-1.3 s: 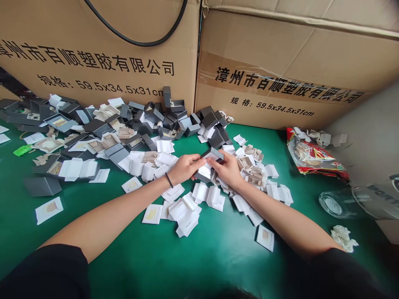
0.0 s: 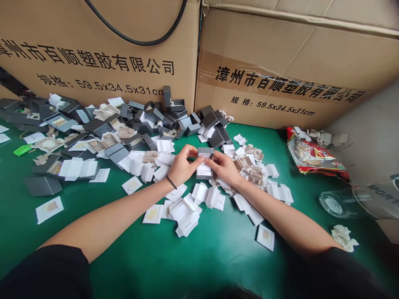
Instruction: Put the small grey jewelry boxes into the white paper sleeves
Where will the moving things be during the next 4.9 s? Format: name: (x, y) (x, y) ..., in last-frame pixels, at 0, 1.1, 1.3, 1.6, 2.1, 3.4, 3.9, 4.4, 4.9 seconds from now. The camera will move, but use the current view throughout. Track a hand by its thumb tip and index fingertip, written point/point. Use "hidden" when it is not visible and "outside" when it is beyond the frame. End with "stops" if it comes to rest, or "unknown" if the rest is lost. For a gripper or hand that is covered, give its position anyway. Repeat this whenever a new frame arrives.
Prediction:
small grey jewelry box: (205, 154) (216, 160) (216, 158) (216, 155) (210, 154) (191, 142) stops
small grey jewelry box: hidden hidden hidden hidden hidden hidden hidden (166, 129) (209, 148)
small white insert card: hidden hidden hidden hidden hidden (201, 154) (201, 154) (200, 156) (205, 164)
left hand: (204, 158)/(197, 155) (207, 169)/(217, 155) (206, 167)/(215, 153) (206, 165)/(212, 151) (205, 164)/(209, 147) (189, 142)/(178, 118) (170, 148)/(166, 142) (174, 137)/(170, 133) (207, 163)/(200, 161)
right hand: (205, 161)/(210, 164) (209, 164)/(205, 154) (209, 163)/(205, 154) (212, 160)/(210, 154) (209, 163)/(208, 153) (211, 157)/(208, 153) (212, 162)/(206, 162) (208, 161)/(203, 163) (200, 170)/(209, 171)

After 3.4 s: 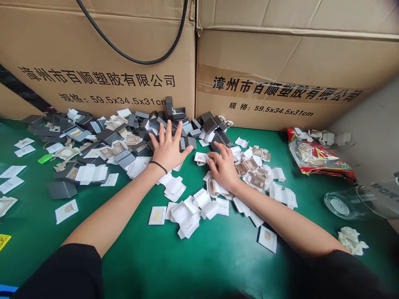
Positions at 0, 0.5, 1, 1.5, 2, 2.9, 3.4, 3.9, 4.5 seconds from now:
small grey jewelry box: hidden hidden (169, 135) (209, 152) (200, 146) (207, 149) (200, 153) (207, 167) (203, 172)
small white insert card: (200, 157) (200, 157) (201, 160) (206, 167) (206, 161) (206, 168) (225, 152) (213, 155) (202, 161)
left hand: (190, 147)/(179, 125) (173, 153)/(170, 148) (176, 143)/(172, 139) (207, 165)/(200, 164) (198, 157)/(192, 157) (200, 162)/(198, 163) (197, 155)/(188, 147) (200, 156)/(205, 156) (198, 154)/(205, 154)
right hand: (211, 160)/(208, 156) (212, 165)/(206, 165) (209, 164)/(204, 166) (201, 173)/(210, 174) (206, 165)/(208, 167) (201, 172)/(201, 172) (224, 150)/(224, 152) (218, 156)/(217, 156) (207, 170)/(205, 169)

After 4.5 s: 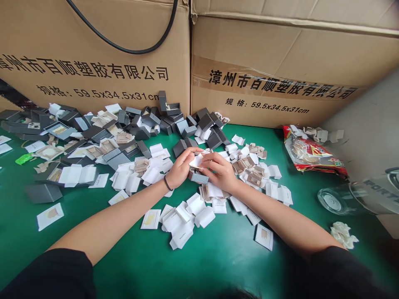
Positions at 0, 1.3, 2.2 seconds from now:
left hand: (194, 153)/(201, 152) (196, 153)/(198, 152) (199, 159)/(201, 151)
right hand: (203, 169)/(201, 168) (204, 166)/(201, 164) (207, 162)/(207, 162)

